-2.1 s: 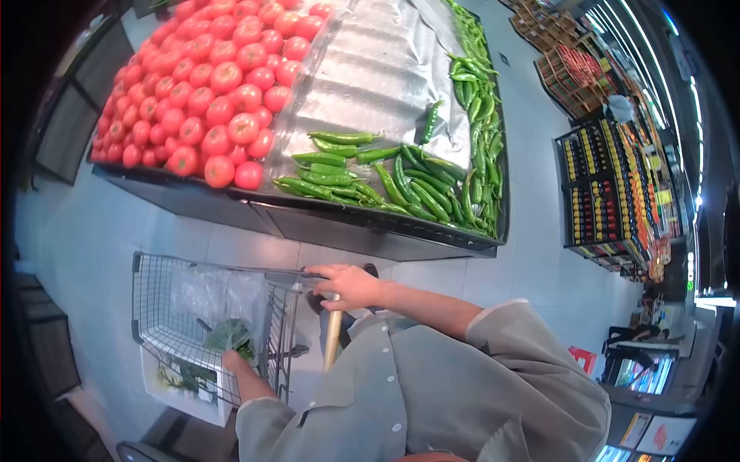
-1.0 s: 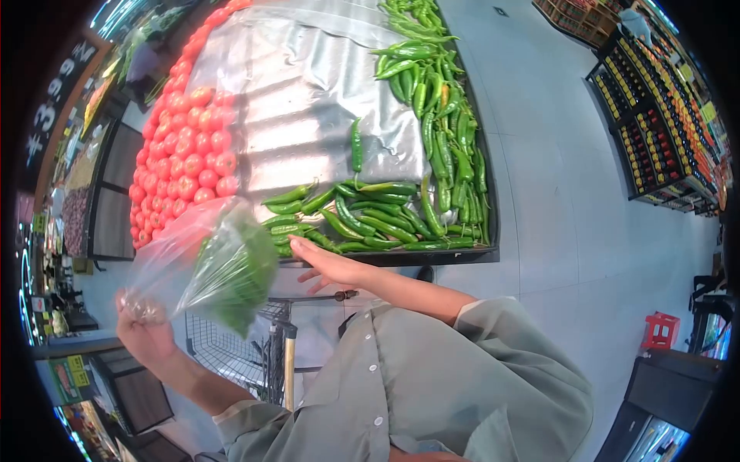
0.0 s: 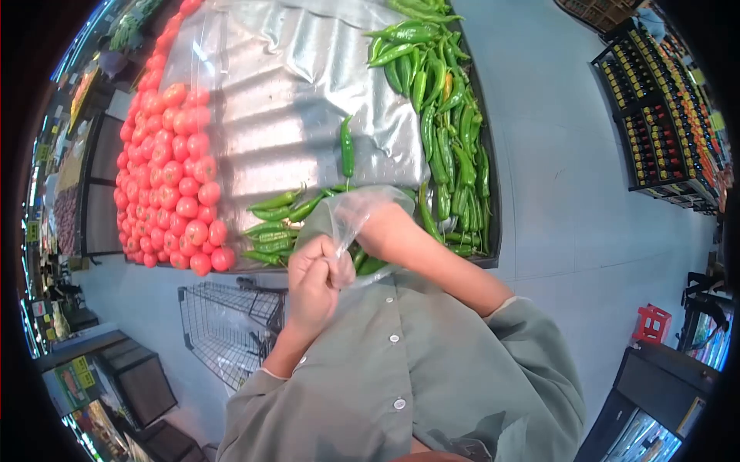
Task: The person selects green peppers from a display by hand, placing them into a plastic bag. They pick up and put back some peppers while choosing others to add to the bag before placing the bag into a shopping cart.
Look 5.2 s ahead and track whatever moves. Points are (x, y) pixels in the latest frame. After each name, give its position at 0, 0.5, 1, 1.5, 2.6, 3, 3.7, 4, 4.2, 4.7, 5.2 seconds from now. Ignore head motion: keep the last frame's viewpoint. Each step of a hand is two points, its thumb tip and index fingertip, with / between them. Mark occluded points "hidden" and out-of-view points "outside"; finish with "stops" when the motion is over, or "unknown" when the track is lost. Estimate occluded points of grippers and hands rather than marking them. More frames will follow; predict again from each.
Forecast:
clear plastic bag of peppers: (361, 231) (335, 215) (349, 224) (349, 224) (346, 229) (339, 227) (343, 231) (363, 234) (356, 234) stops
green pepper: hidden hidden (481, 136) (383, 152) (405, 146) stops
green pepper: hidden hidden hidden hidden hidden hidden (364, 227) (414, 211) (413, 189) (338, 195) (266, 182)
left hand: (333, 258)/(328, 272) (302, 244)/(308, 249) (335, 141)/(341, 111) (346, 138)/(355, 123) (306, 221)/(311, 222) (305, 213)/(321, 212) (294, 212)/(308, 212) (311, 207)/(300, 185) (338, 218)/(337, 176) (323, 194)/(333, 182) (249, 183)/(254, 187)
right hand: (357, 226)/(336, 209) (346, 221)/(336, 197) (513, 151)/(463, 161) (397, 191)/(417, 149) (411, 207)/(408, 202) (362, 234)/(355, 221) (371, 229)/(382, 217) (450, 211)/(438, 219) (451, 198)/(425, 214) (368, 223)/(371, 199) (387, 228)/(390, 222)

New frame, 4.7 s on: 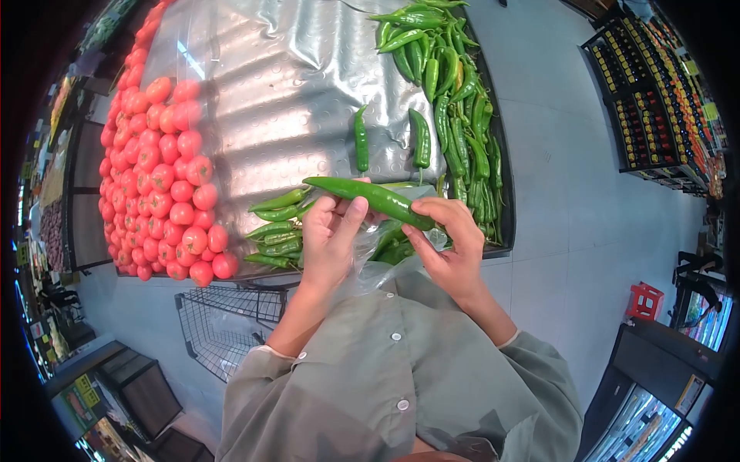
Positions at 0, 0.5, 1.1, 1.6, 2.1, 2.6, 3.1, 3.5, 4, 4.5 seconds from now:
green pepper: (370, 198) (273, 181) (279, 201) stops
green pepper: hidden hidden hidden hidden (442, 217) (413, 216) (371, 219) (258, 223) (269, 237) hidden
left hand: (362, 201)/(368, 184) (255, 184)/(261, 188) (263, 227)/(235, 226) (385, 281)/(380, 258) (374, 227)/(368, 213) (380, 216)/(382, 197) (368, 222)/(367, 208) (241, 214)/(249, 221) (264, 233)/(271, 246) (286, 222)/(289, 236)
right hand: (410, 229)/(417, 205) (428, 233)/(432, 227) (396, 235)/(393, 227) (393, 215)/(396, 206) (480, 204)/(454, 212) (451, 213)/(428, 209) (396, 240)/(394, 209) (415, 229)/(419, 204) (396, 233)/(390, 222) (397, 239)/(383, 225)

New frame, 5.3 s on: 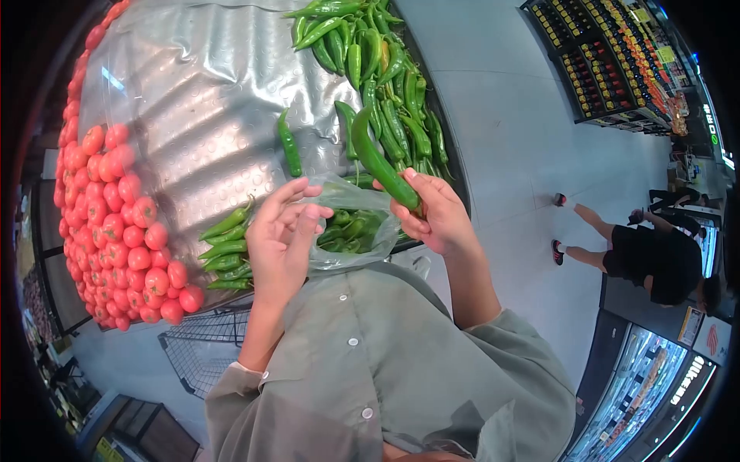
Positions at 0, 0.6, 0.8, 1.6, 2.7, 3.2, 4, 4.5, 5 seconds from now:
clear plastic bag of peppers: (341, 226) (341, 226) (341, 226) (315, 229) (320, 225) (317, 229) (318, 223) stops
green pepper: (379, 164) (302, 192) (287, 199) (211, 215) (216, 221) stops
green pepper: hidden hidden hidden hidden hidden hidden (393, 153) (311, 188) (274, 234)
green pepper: hidden hidden hidden hidden hidden hidden (423, 216) (367, 251) (360, 210)
left hand: (313, 207)/(308, 181) (275, 176)/(292, 167) (269, 182)/(290, 170) (214, 228)/(202, 226) (252, 260)/(249, 244) (246, 259)/(252, 246) (228, 258)/(240, 237) (299, 172)/(324, 169) (253, 189)/(290, 198)
right hand: (411, 169)/(378, 184) (366, 226)/(328, 202) (355, 245)/(323, 219) (327, 261)/(314, 229) (282, 263)/(270, 238) (280, 251)/(269, 232) (432, 172)/(404, 179) (352, 199)/(329, 202) (386, 150)/(319, 172)

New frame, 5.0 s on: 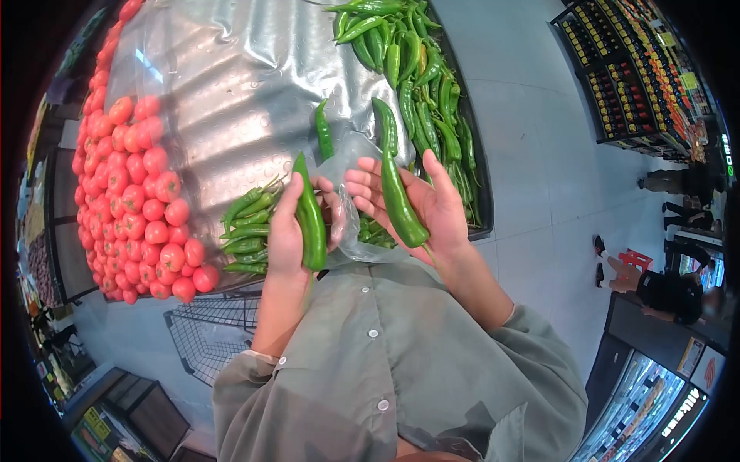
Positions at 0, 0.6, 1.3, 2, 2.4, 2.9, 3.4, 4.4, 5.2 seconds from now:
clear plastic bag of peppers: (353, 208) (353, 208) (353, 208) (331, 208) (336, 211) (344, 213) (343, 215) (351, 219) (329, 231)
green pepper: (310, 217) (257, 241) (231, 225) (233, 196) stops
green pepper: (399, 202) (260, 209) (233, 210) (227, 175) stops
pair of long green peppers: hidden hidden hidden hidden hidden hidden hidden (391, 199) (357, 213)
curved green pepper: hidden hidden hidden hidden hidden hidden hidden (413, 179) (395, 160)
left hand: (294, 171)/(329, 183) (254, 211)/(262, 191) (218, 197)/(229, 200) (250, 208)/(250, 204) (282, 230)/(283, 230) (280, 233)/(284, 232) (271, 235)/(283, 234) (265, 231)/(280, 231) (355, 182)/(370, 174)
right hand: (429, 148)/(360, 162) (442, 198)/(377, 151) (367, 219)/(368, 216) (329, 207)/(313, 195) (322, 219)/(309, 207) (306, 220)/(301, 214) (308, 219)/(306, 215) (429, 215)/(409, 192) (393, 244)/(367, 219)

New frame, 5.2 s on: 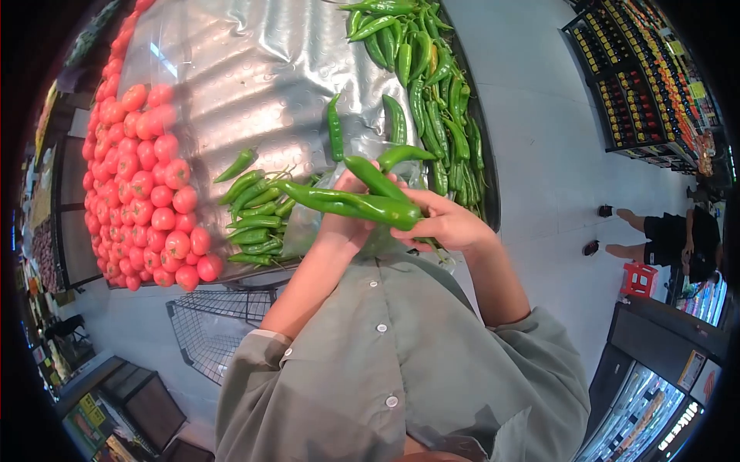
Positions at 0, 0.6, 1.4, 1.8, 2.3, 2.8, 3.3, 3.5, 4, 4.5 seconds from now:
clear plastic bag of peppers: (335, 219) (365, 206) (351, 206) (355, 208) (346, 222) (347, 224) (346, 223) (346, 223) (345, 222) (355, 221)
pair of long green peppers: (364, 201) (456, 137) (390, 104) stops
curved green pepper: (404, 155) (422, 170) stops
left hand: (363, 173)/(379, 167) (405, 209)/(381, 172) (377, 235)/(367, 233) (377, 254)/(370, 253) (399, 292)/(406, 285) (405, 295)/(412, 290) (406, 290)/(413, 285) (404, 289)/(410, 285) (397, 279)/(401, 275) (391, 274)/(394, 269)
right hand: (398, 234)/(374, 210) (462, 174)/(455, 158) (411, 155)/(432, 121) (370, 232)/(359, 215) (371, 264)/(367, 251) (350, 245)/(343, 235) (329, 233)/(319, 220) (334, 232)/(321, 223) (334, 236)/(327, 233) (325, 254)/(328, 253)

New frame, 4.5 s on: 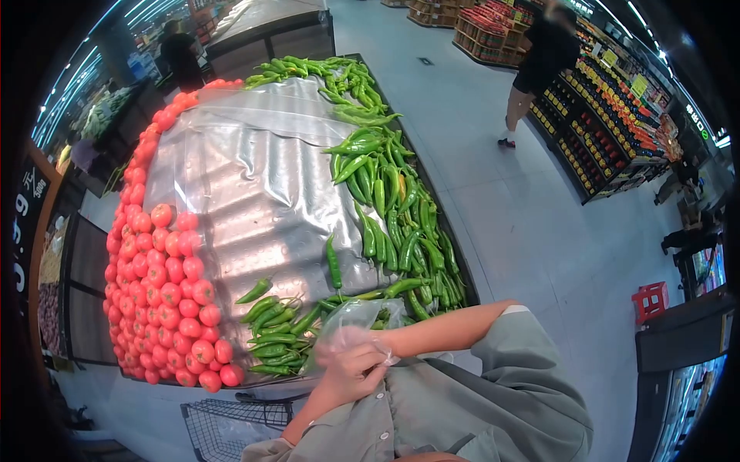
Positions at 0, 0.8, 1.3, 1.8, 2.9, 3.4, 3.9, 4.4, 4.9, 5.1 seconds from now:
clear plastic bag of peppers: (356, 331) (353, 333) (341, 332) (356, 320) (363, 335) (363, 335) (363, 335) (340, 329) (346, 328) (349, 330)
bunch of three green peppers: hidden hidden hidden (446, 267) (349, 267) (344, 286) (339, 283) (278, 276) (275, 293) (275, 291)
left hand: (386, 363)/(387, 359) (386, 364)/(389, 359) (372, 356)/(373, 353) (366, 347)/(367, 344) (364, 273)/(351, 259) (313, 269)/(330, 265) (335, 266)/(344, 265) (251, 253)/(262, 255) (251, 277)/(259, 277) (257, 277)/(263, 277)
right hand: (335, 358)/(338, 357) (336, 367)/(338, 363) (384, 338)/(373, 315) (463, 285)/(437, 268) (358, 294)/(360, 256) (385, 263)/(357, 270) (358, 304)/(353, 274) (363, 339)/(353, 301) (365, 307)/(350, 335) (359, 339)/(349, 335)

